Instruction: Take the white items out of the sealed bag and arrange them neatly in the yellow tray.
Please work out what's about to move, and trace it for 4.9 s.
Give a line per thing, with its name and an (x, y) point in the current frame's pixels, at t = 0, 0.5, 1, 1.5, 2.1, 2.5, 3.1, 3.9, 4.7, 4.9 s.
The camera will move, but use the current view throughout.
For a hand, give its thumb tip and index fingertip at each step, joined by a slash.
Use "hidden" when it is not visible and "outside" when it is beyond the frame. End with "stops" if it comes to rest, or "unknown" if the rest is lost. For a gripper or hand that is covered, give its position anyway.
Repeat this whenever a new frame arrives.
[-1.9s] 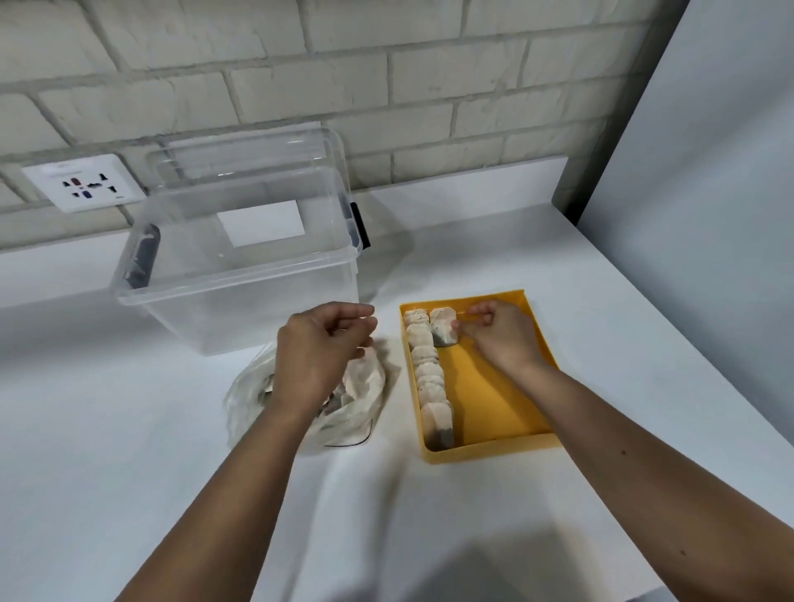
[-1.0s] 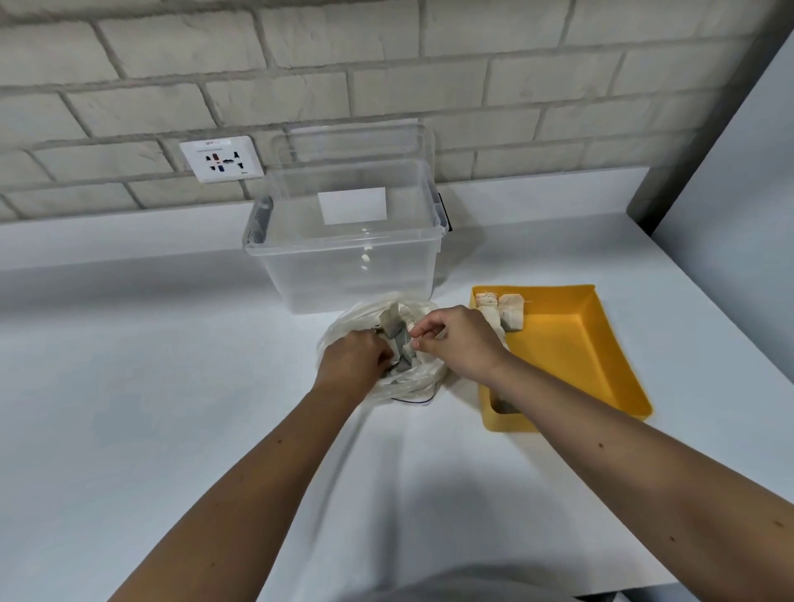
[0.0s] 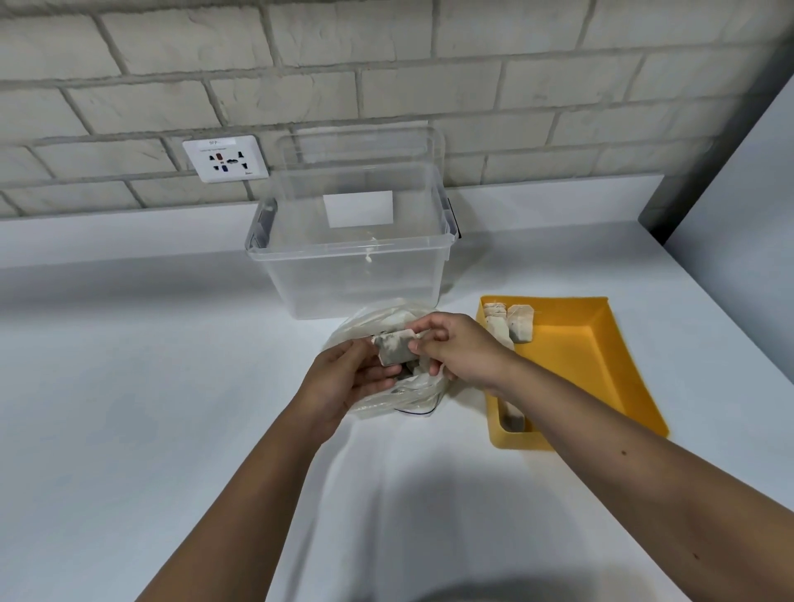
small stack of white tea bags: (395, 348) (378, 325) (360, 341) (382, 340) (364, 354) (363, 354) (363, 347) (379, 359) (343, 353) (344, 352)
left hand: (374, 345)/(392, 346) (369, 334)/(367, 333) (350, 330)/(352, 329) (355, 329)/(370, 341) (359, 355)/(359, 360) (355, 356)/(357, 358) (352, 336)/(359, 356) (363, 337)/(378, 353) (332, 342)/(337, 356) (331, 339)/(337, 356)
right hand: (409, 342)/(409, 334) (413, 317)/(410, 322) (397, 336)/(400, 338) (392, 342)/(398, 348) (402, 327)/(388, 317) (398, 337)/(385, 331) (403, 354)/(404, 350) (387, 334)/(389, 334) (386, 338)/(378, 332) (390, 336)/(389, 335)

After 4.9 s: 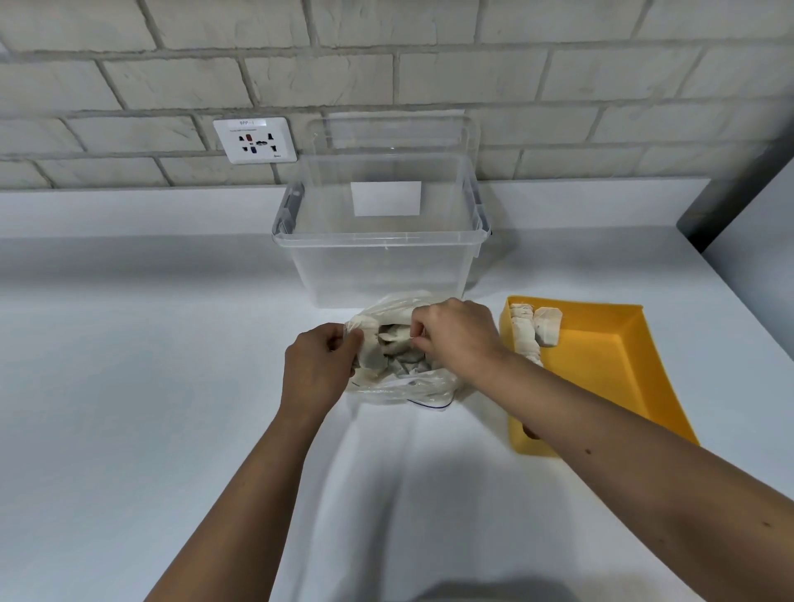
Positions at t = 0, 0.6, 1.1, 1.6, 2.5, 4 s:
small stack of white tea bags: (366, 345) (398, 354) (355, 333) (359, 332) (513, 347) (519, 350)
white tea bag: hidden hidden (407, 350) (404, 347) (552, 341) hidden
left hand: (354, 331)/(359, 348) (379, 333)/(391, 354) (354, 331)/(352, 326) (353, 328)/(356, 325) (508, 342)/(509, 346) (515, 339)/(515, 350)
right hand: (414, 332)/(413, 331) (398, 336)/(400, 332) (403, 348)/(397, 337) (405, 338)/(406, 335) (557, 327)/(561, 328) (590, 311)/(592, 313)

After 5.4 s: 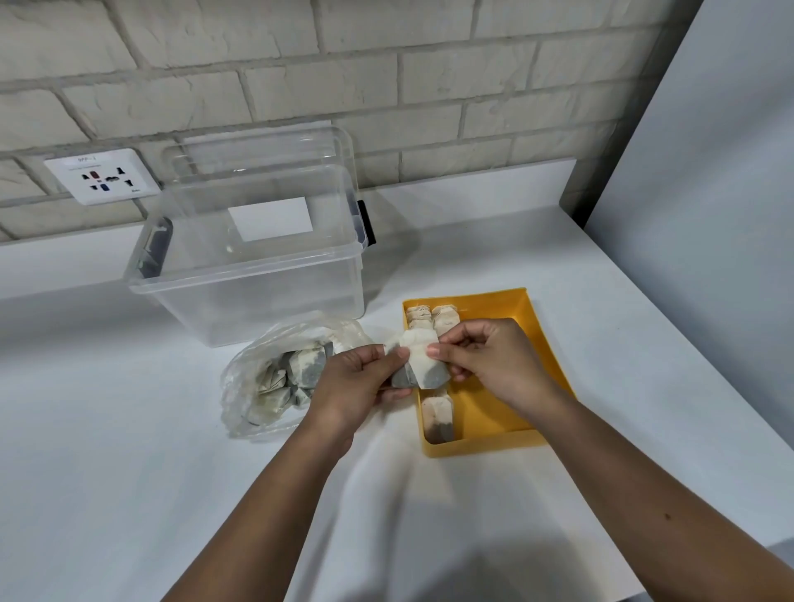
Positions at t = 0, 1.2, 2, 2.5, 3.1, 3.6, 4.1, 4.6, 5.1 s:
white tea bag: (426, 359) (449, 343) (449, 335) hidden hidden hidden hidden hidden hidden
white tea bag: hidden hidden hidden hidden (456, 337) (454, 363) (446, 361) stops
left hand: (405, 351)/(412, 361) (401, 356)/(407, 362) (402, 342)/(403, 344) (395, 345)/(395, 349) (411, 351)/(415, 351) (379, 353)/(383, 353) (303, 327)/(310, 323) (283, 361)/(294, 354) (309, 368)/(297, 366)
right hand: (428, 351)/(437, 347) (449, 327)/(462, 319) (461, 358)/(470, 353) (452, 348)/(468, 336) (461, 346)/(472, 345) (452, 366)/(466, 370) (419, 340)/(434, 323) (334, 378)/(330, 364) (335, 376)/(336, 362)

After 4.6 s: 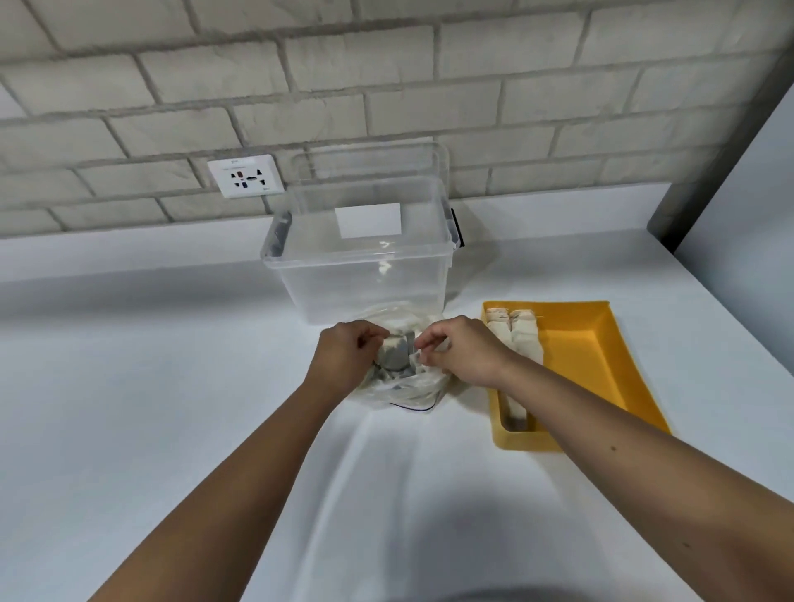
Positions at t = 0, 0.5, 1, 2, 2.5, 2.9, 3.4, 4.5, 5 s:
small stack of white tea bags: hidden hidden (367, 337) (371, 354) (371, 352) (374, 353) (370, 351) (369, 356) (371, 358)
left hand: (375, 339)/(384, 335) (391, 352)/(380, 350) (365, 354)/(356, 351) (353, 359)/(363, 369) (364, 357)/(365, 373) (365, 357)/(370, 367) (359, 358)/(361, 371) stops
right hand: (419, 360)/(416, 347) (419, 359)/(419, 348) (417, 342)/(411, 337) (396, 349)/(394, 349) (399, 332)/(391, 331) (416, 350)/(410, 351) (416, 328)/(417, 330) (416, 352)/(411, 347) (413, 334)/(412, 338)

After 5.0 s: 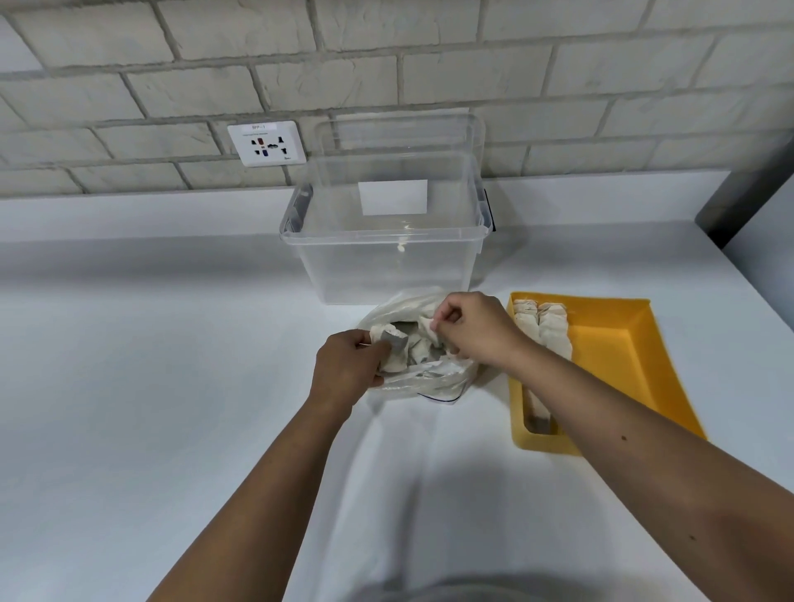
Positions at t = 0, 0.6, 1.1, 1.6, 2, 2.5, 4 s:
small stack of white tea bags: (391, 345) (401, 341) (398, 348) (389, 341) (387, 339) (390, 340) (498, 349)
left hand: (382, 347)/(382, 355) (392, 346)/(399, 349) (398, 334)/(406, 346) (383, 328)/(380, 340) (376, 332)/(376, 341) (379, 334)/(380, 343) (492, 337)/(491, 346)
right hand: (437, 323)/(435, 326) (431, 315)/(433, 318) (408, 359)/(410, 354) (432, 355)/(421, 351) (443, 343)/(432, 338) (435, 353)/(428, 348) (558, 371)/(577, 374)

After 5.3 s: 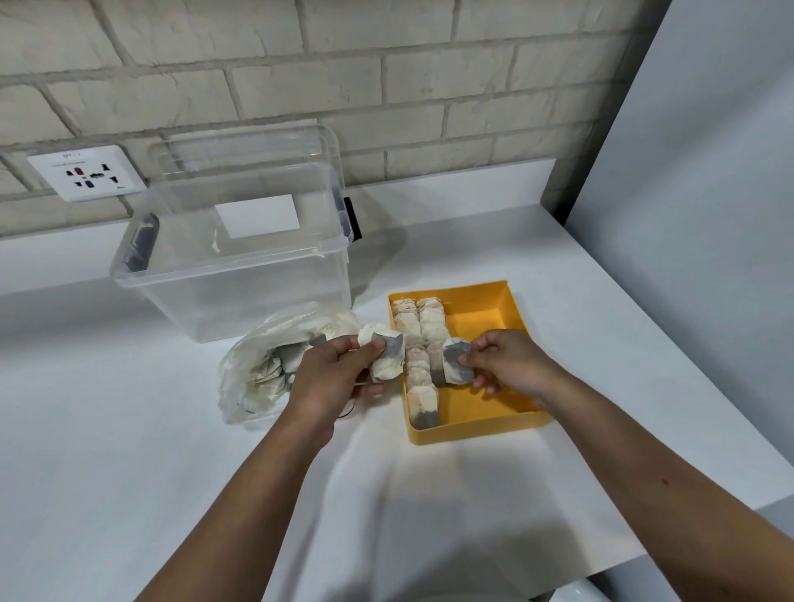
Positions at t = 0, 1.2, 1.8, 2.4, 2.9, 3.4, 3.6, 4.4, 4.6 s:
small stack of white tea bags: (383, 351) (404, 354) (394, 352) (375, 346) (373, 351) (393, 353) (396, 354) (393, 362) (395, 364)
white tea bag: (458, 361) (443, 372) stops
left hand: (380, 344)/(385, 346) (404, 348)/(404, 346) (394, 343)/(397, 349) (368, 334)/(372, 340) (368, 342)/(374, 346) (392, 341)/(390, 350) (393, 339)/(398, 351) (381, 341)/(390, 346) (384, 343)/(392, 349)
right hand: (459, 358)/(467, 359) (415, 336)/(422, 335) (400, 365)/(402, 347) (452, 370)/(458, 369) (443, 384)/(452, 375) (403, 375)/(405, 340) (394, 380)/(406, 351) (457, 391)/(464, 392) (452, 401)/(459, 398)

